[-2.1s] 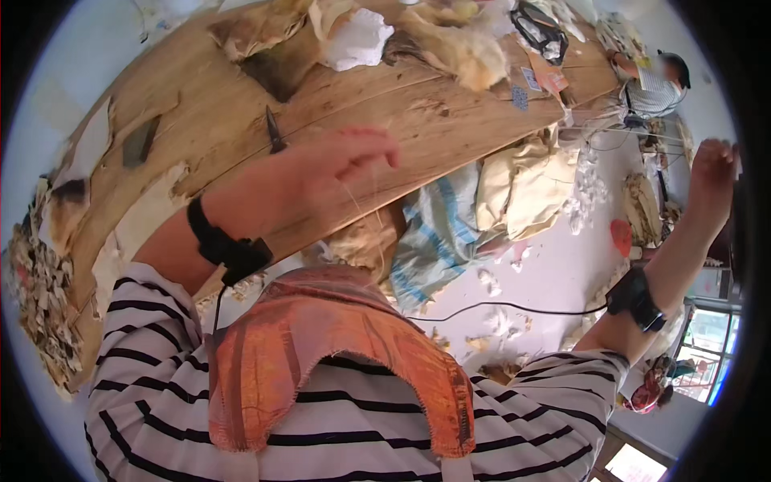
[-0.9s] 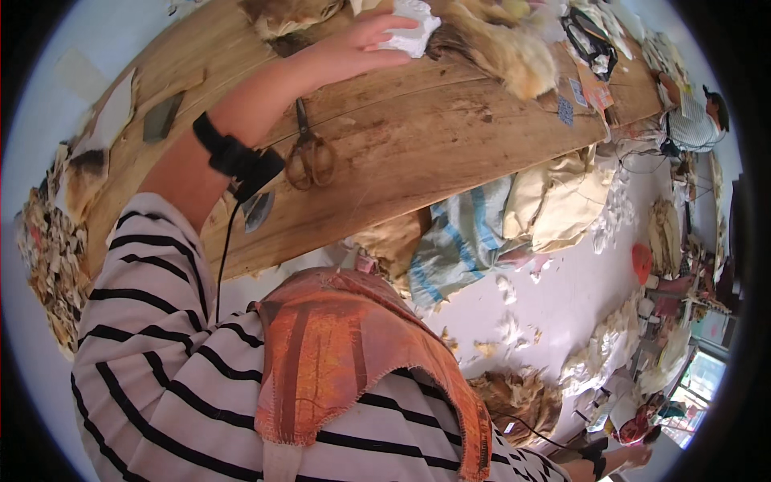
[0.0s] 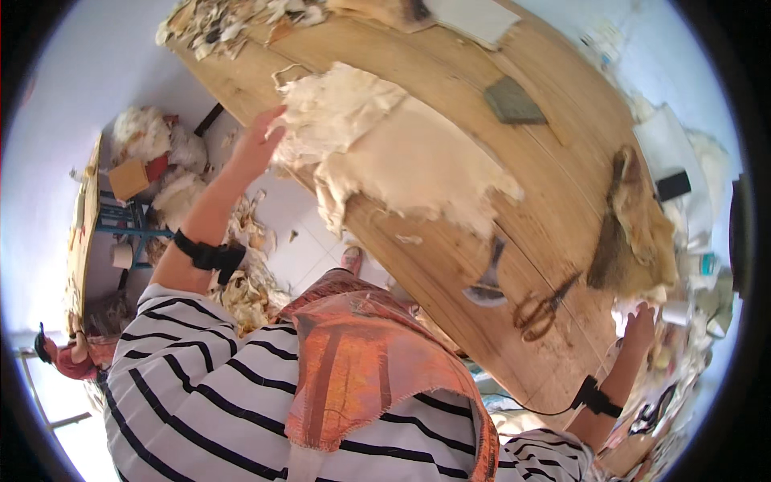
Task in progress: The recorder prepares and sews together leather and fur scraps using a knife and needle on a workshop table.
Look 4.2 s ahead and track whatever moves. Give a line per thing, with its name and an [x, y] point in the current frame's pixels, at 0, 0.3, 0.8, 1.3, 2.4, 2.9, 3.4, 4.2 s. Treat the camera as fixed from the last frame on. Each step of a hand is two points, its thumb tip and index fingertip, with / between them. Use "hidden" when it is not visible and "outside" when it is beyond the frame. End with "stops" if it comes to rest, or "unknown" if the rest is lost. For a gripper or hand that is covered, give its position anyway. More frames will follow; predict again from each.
white paper pattern: [472, 18] [472, 18] [472, 18] [473, 20] [376, 191] [389, 147] [392, 152] [407, 158]
left hand: [281, 130]/[282, 106] [375, 148]/[385, 116] [353, 154]/[372, 114] [286, 140]/[288, 105] [356, 113]/[370, 120] [349, 70]/[351, 55] [318, 104]/[329, 75] [279, 132]/[278, 124]
right hand: [632, 309]/[637, 304] [535, 207]/[536, 192] [487, 79]/[490, 73] [503, 45]/[518, 41] [406, 191]/[409, 182] [481, 197]/[469, 193] [472, 198]/[470, 209] [484, 201]/[479, 214]

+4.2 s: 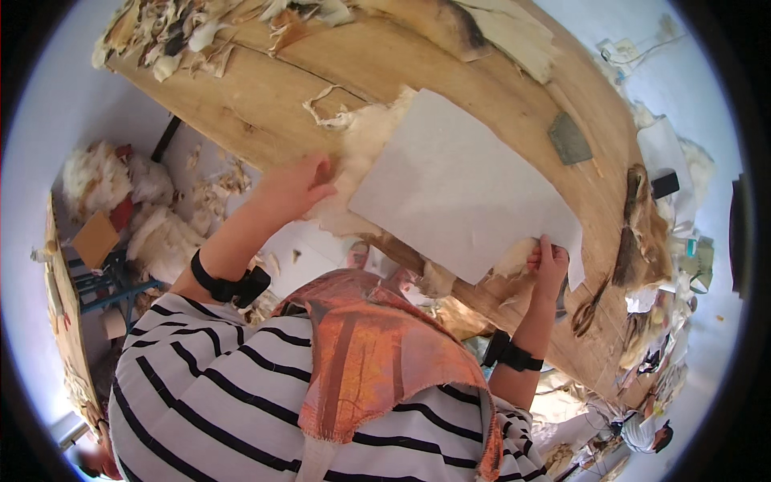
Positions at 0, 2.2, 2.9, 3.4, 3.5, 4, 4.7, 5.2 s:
white paper pattern: [458, 187] [434, 195] [434, 195] [434, 195] [436, 187] [505, 176] [498, 172] [430, 185]
flat grey-green stone: [569, 140] [555, 133] [505, 182] stops
metal knife with fan-shaped blade: [561, 304] [561, 304] [561, 304] [561, 304] [561, 304] [561, 284] [546, 226] [525, 199]
left hand: [333, 187]/[325, 173] [426, 184]/[446, 147] [411, 146]/[422, 124] [352, 194]/[359, 183] [368, 199]/[373, 194] [524, 150]/[535, 120] [446, 194]/[449, 164] [343, 146]/[351, 143]
right hand: [545, 235]/[540, 246] [552, 151]/[569, 123] [538, 277]/[540, 225] [533, 480]/outside [581, 312]/[574, 310] [558, 287]/[566, 284] [534, 223]/[536, 214] [510, 203]/[517, 192]

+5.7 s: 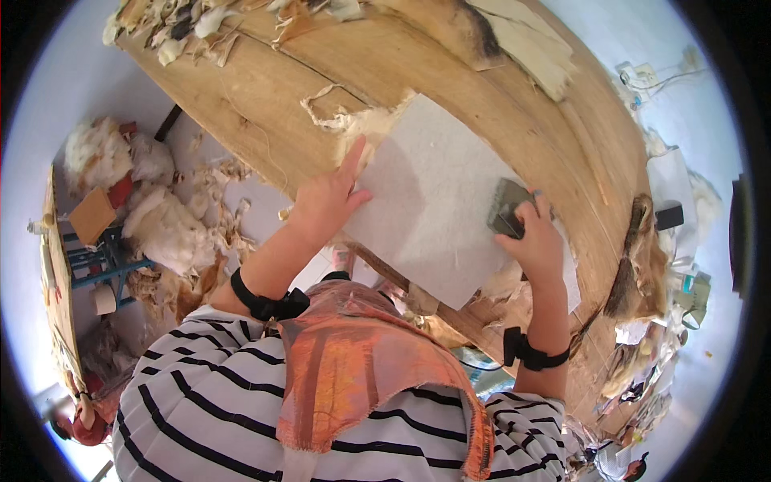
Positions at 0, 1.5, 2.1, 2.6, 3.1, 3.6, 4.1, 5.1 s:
flat grey-green stone: [508, 207] hidden hidden hidden hidden hidden hidden [550, 253]
metal knife with fan-shaped blade: [516, 221] [514, 246] [464, 166] [468, 173] [447, 162] [417, 144] [398, 123] [377, 79]
cream hide piece with tan fur: hidden [370, 164] [357, 183] [356, 184] [361, 178] [364, 167] [367, 172] [187, 73]
left hand: [364, 196]/[356, 139] [432, 175]/[439, 173] [435, 224]/[444, 215] [434, 201]/[435, 194] [422, 203]/[428, 200] [412, 200]/[417, 195] [385, 194]/[387, 195] [128, 57]/[153, 35]
right hand: [502, 241]/[522, 222] [500, 248]/[504, 224] [444, 162]/[432, 169] [446, 179]/[437, 179] [427, 173]/[432, 178] [402, 163]/[415, 166] [383, 131]/[383, 138] [351, 86]/[373, 113]

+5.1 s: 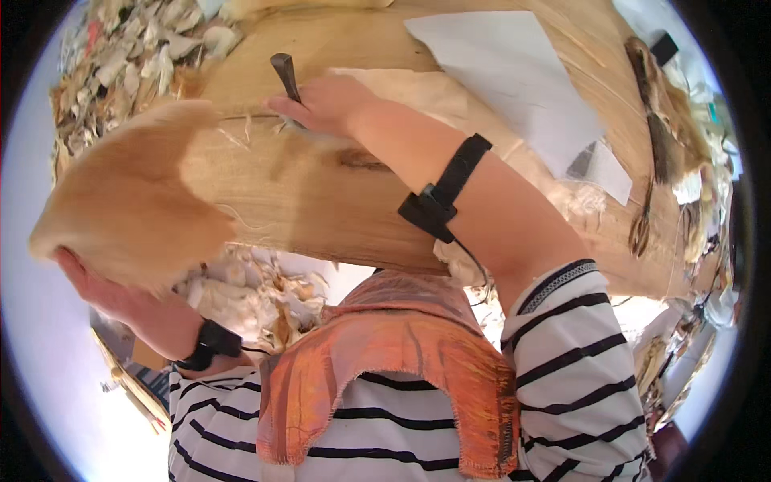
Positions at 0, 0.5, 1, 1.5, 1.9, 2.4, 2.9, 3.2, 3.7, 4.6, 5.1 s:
white paper pattern: [518, 82] [518, 82] [524, 85] [509, 181] [397, 133] [397, 133] [397, 133] [397, 133] [397, 133] [502, 134] [543, 97]
metal knife with fan-shaped blade: [289, 87] [597, 98] [624, 100] [513, 246] [478, 208] [482, 166] [356, 92] [359, 112] [356, 60] [612, 224] [615, 218]
cream hide piece with tan fur: [135, 199] [173, 129] stops
left hand: [71, 246]/[76, 209] [412, 137]/[413, 87] [383, 80]/[379, 59] [324, 73]/[346, 84] [361, 131]/[366, 126] [337, 139]/[331, 121] [334, 140]/[333, 130] [337, 123]/[335, 115] [318, 102]/[324, 99] [418, 84]/[443, 55] [465, 134]/[491, 95]
right hand: [269, 112]/[314, 117] [573, 91]/[583, 92] [587, 107]/[591, 99] [497, 252]/[501, 237] [476, 214]/[485, 194] [493, 109]/[476, 105] [357, 90]/[352, 93] [356, 113]/[353, 112] [352, 68]/[358, 70] [593, 207]/[591, 215] [607, 212]/[618, 203]

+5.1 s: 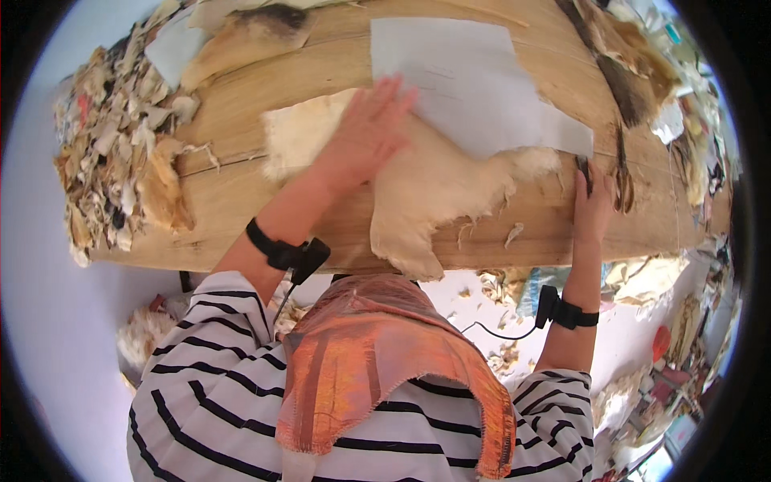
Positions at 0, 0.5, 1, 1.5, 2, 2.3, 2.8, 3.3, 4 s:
metal knife with fan-shaped blade: [585, 177] [578, 191] stops
cream hide piece with tan fur: [164, 183] [163, 179] [214, 222] [235, 223] [235, 226] [314, 237] [326, 221] [316, 220] [310, 224]
left hand: [391, 138]/[402, 95] [168, 171]/[158, 167] [184, 197]/[179, 178] [190, 166]/[182, 155] [231, 174]/[228, 159] [289, 204]/[286, 201] [325, 215]/[330, 174] [364, 195]/[368, 150] [362, 194]/[364, 151]
right hand: [578, 175]/[589, 162] [547, 181]/[551, 161] [353, 185]/[352, 166] [302, 203]/[310, 193] [304, 204]/[311, 190] [388, 203]/[396, 208] [392, 171]/[413, 166] [383, 244]/[365, 231] [403, 256]/[387, 241]

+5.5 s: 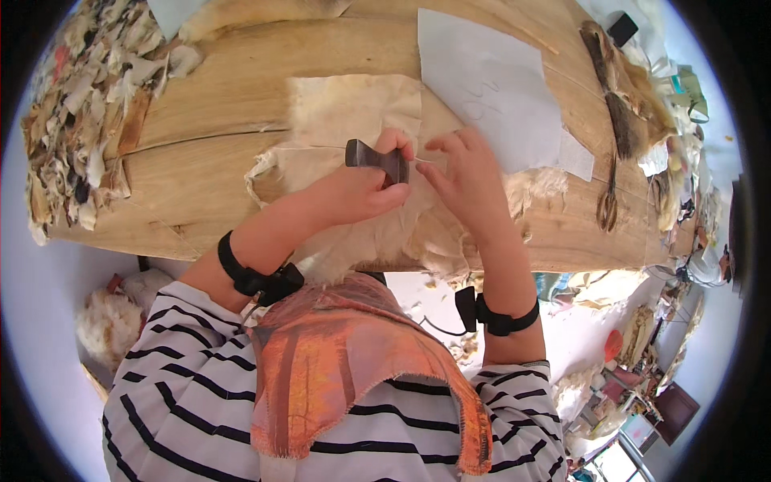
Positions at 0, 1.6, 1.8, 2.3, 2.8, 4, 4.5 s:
metal knife with fan-shaped blade: [377, 160] [361, 212] [372, 224] [437, 261] [566, 197] [573, 221] [573, 221]
needle with white thread: hidden hidden hidden hidden hidden [549, 234] [520, 227]
left hand: [404, 189]/[407, 164] [388, 244]/[394, 222] [385, 238]/[399, 219] [404, 285]/[432, 263] [376, 202]/[385, 149] [396, 160]/[419, 152] [403, 165]/[420, 162]
right hand: [428, 160]/[435, 152] [398, 260]/[403, 256] [373, 341]/[377, 337] [442, 297]/[463, 271] [556, 201]/[563, 190] [462, 179]/[462, 172] [403, 190]/[433, 182]

